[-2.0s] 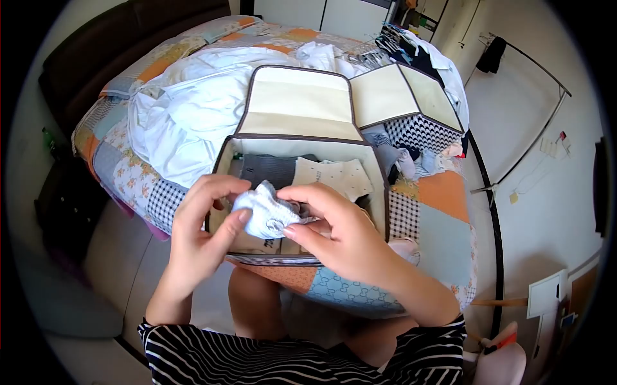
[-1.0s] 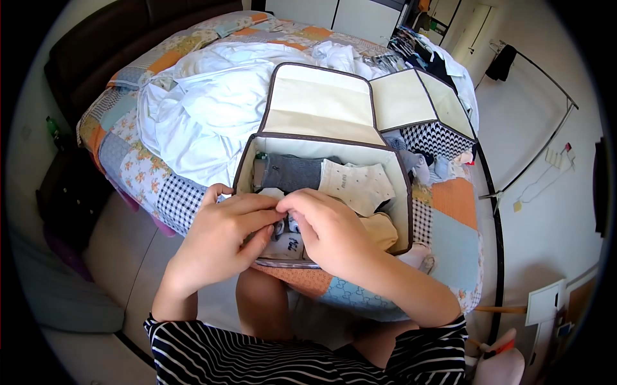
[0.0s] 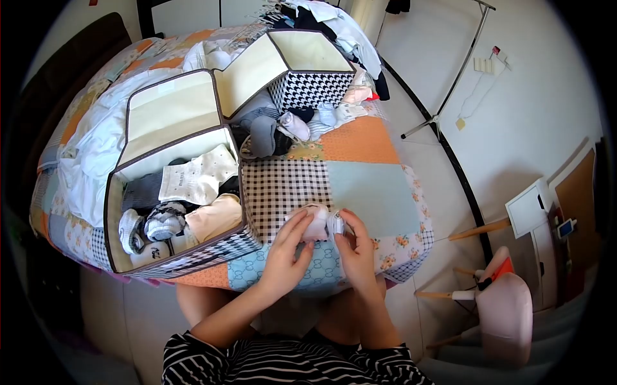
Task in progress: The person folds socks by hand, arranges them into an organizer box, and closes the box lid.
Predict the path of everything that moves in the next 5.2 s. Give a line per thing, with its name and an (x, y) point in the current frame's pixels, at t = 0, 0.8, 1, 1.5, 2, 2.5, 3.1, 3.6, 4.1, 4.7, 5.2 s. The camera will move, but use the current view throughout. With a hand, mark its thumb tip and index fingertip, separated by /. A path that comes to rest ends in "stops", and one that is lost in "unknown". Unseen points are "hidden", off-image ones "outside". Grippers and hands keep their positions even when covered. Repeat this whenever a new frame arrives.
white-grey folded socks: (335, 225) (270, 276) (194, 266) (163, 230) (178, 239) (170, 236) stops
pale pink folded socks: (314, 221) (314, 221) (314, 221) (314, 221) (314, 221) (314, 221) (312, 222) (315, 234) (188, 214) (216, 218) (216, 217)
left hand: (311, 244)/(312, 216) (264, 292)/(252, 273) (179, 282)/(163, 254) (135, 234)/(133, 213) (151, 254)/(159, 245) (248, 288)/(251, 245) (308, 240)/(304, 212) (298, 252)/(307, 233) (163, 253)/(171, 224) (200, 248)/(205, 236) (257, 273)/(252, 226)
right hand: (335, 236)/(343, 211) (272, 284)/(272, 256) (210, 274)/(189, 240) (172, 231)/(179, 217) (184, 226)/(181, 224) (273, 220)/(247, 209) (317, 229)/(323, 205) (320, 238)/(328, 223) (201, 216)/(198, 186) (227, 212)/(215, 216) (268, 229)/(236, 203)

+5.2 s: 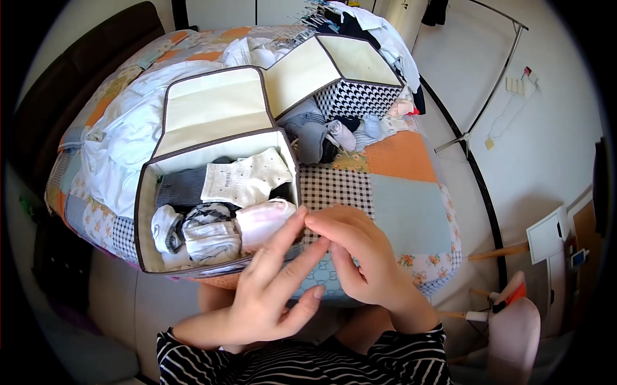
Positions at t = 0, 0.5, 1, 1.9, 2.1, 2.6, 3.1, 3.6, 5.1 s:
grey ribbed socks: (310, 141) (310, 141) (307, 136) (312, 191) stops
beige socks with grey-blue trim: hidden hidden hidden (291, 151) (289, 151) (331, 170) stops
black sock ball: hidden (285, 134) (285, 134) (285, 134) (285, 134) (285, 134) (287, 149) (314, 170) (302, 168)
grey-blue sock ball: hidden hidden hidden (313, 139) (312, 142) (309, 148) (334, 149) stops
white pinstriped socks with tag: (363, 139) (363, 139) (363, 139) (363, 139) (363, 139) (363, 139) (363, 139) (363, 139) (372, 153)
left hand: (318, 287)/(323, 241) (367, 235)/(364, 195) (351, 220)/(340, 190) (337, 229)/(322, 194) (337, 230)/(322, 196) (340, 226)/(327, 197) (338, 226)/(328, 196) (344, 222)/(342, 196) (364, 137)/(356, 132)
right hand: (333, 244)/(311, 217) (369, 209)/(357, 186) (307, 161)/(307, 112) (316, 157)/(323, 149) (282, 164)/(277, 132) (303, 156)/(300, 148) (291, 164)/(279, 147) (320, 165)/(311, 156) (373, 142)/(372, 135)

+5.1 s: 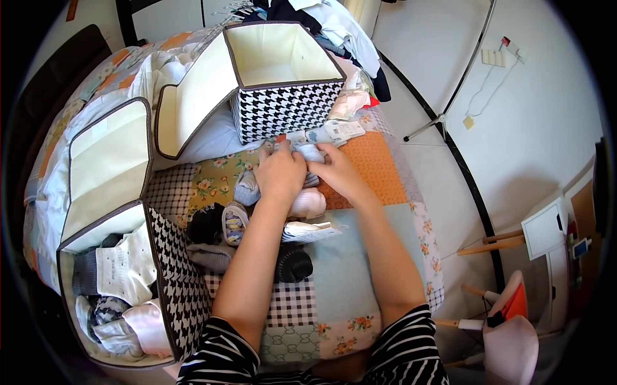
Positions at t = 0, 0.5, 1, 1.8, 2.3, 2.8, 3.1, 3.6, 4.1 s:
black socks with dashed pattern: (294, 264) (294, 264) (294, 264) (294, 264) (294, 264) (288, 290) (283, 308) (271, 328) (214, 380)
light blue rolled socks: (309, 153) (327, 183) (352, 301) stops
navy socks with white logo: hidden (307, 184) (312, 192) (321, 221) (321, 256) (305, 250) stops
white pinstriped socks with tag: (310, 177) (315, 198) (320, 204) (345, 227) (343, 264) (325, 268) stops
cream socks with label: (340, 131) (340, 131) (337, 133) (370, 194) (369, 226) (369, 246) stops
left hand: (294, 157)/(287, 150) (300, 157)/(300, 159) (308, 164)/(306, 168) (345, 207)/(335, 217) (341, 238)/(329, 243) (286, 335)/(293, 318) (274, 338)/(253, 318) (275, 357)/(241, 335) outside
right hand: (307, 164)/(309, 150) (320, 163)/(321, 164) (317, 155)/(323, 144) (363, 201)/(355, 209) (361, 241)/(346, 244) (367, 284)/(374, 265) (308, 354)/(318, 342) (303, 355)/(297, 357) outside

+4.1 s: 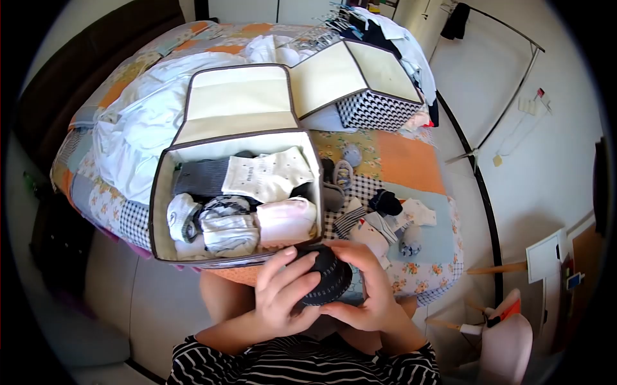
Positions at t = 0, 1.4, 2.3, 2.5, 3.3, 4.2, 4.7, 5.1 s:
black socks with dashed pattern: (326, 275) (193, 176) (181, 171) stops
pinkish-white socks with red marks: (369, 239) (369, 239) (369, 239) (369, 239) (367, 252) (223, 178) (216, 159) (222, 164)
left hand: (324, 293)/(315, 274) (170, 187)/(168, 164) (259, 286)/(270, 186) (353, 276)/(355, 226) (356, 263)/(364, 244) (186, 195)/(197, 171) (197, 183)/(205, 164) (197, 179)/(210, 168)
right hand: (319, 304)/(333, 251) (195, 177)/(199, 157) (353, 201)/(286, 184) (425, 223)/(399, 204) (366, 265)/(378, 247) (239, 188)/(222, 163) (229, 167)/(229, 151) (239, 165)/(230, 157)

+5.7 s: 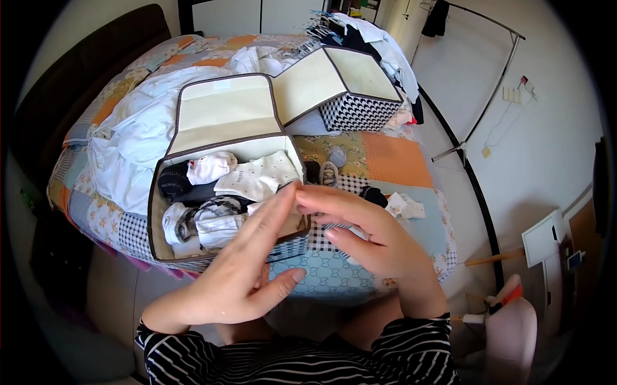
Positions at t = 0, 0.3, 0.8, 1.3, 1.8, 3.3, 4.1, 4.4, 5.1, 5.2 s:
light blue rolled socks: (402, 233) (402, 233) (402, 233) (396, 236) (340, 263) (264, 159) (258, 158) stops
grey ribbed socks: (316, 195) (316, 195) (316, 195) (316, 195) (316, 195) hidden hidden (311, 193) (349, 223) (344, 226)
left hand: (297, 275)/(294, 186) (362, 265)/(366, 225) (354, 252)/(360, 237) (362, 263)/(373, 245) (337, 295)/(320, 262) (245, 191)/(254, 166) (349, 223)/(335, 192) (338, 231)/(323, 202) (356, 274)/(363, 246) (345, 287)/(360, 260)
right hand: (328, 235)/(298, 198) (386, 238)/(379, 221) (370, 245)/(368, 236) (389, 243)/(405, 224) (339, 284)/(351, 261) (283, 158)/(266, 150) (348, 210)/(342, 197) (324, 201)/(323, 184) (353, 242)/(358, 212) (347, 250)/(354, 212)

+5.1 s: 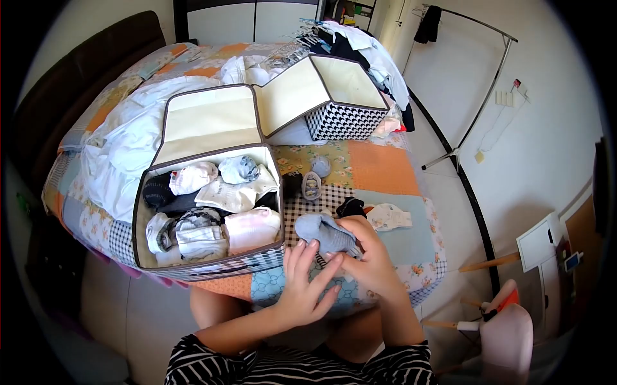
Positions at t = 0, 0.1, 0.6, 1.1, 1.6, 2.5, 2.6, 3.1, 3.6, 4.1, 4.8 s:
grey ribbed socks: (327, 235) (319, 238) (208, 194) (181, 215) (182, 217) (164, 213) stops
beige socks with grey-blue trim: (311, 186) (311, 186) (311, 186) (311, 186) (311, 186) (311, 186) (311, 186) (312, 182) (305, 222) (208, 202) (234, 206)
left hand: (335, 286)/(340, 259) (321, 300)/(334, 274) (168, 210)/(171, 175) (160, 221)/(159, 209) (157, 219)/(160, 208) (347, 248)/(341, 210) (333, 229)/(320, 197) (320, 228)/(309, 200) (328, 286)/(330, 264) (197, 239)/(198, 195) (220, 223)/(225, 218)
right hand: (330, 255)/(335, 223) (322, 262)/(328, 224) (216, 195)/(216, 178) (182, 201)/(185, 186) (186, 206)/(179, 201) (338, 205)/(327, 187) (329, 207)/(320, 191) (306, 208)/(302, 194) (318, 246)/(333, 232) (218, 205)/(219, 182) (251, 205)/(242, 205)

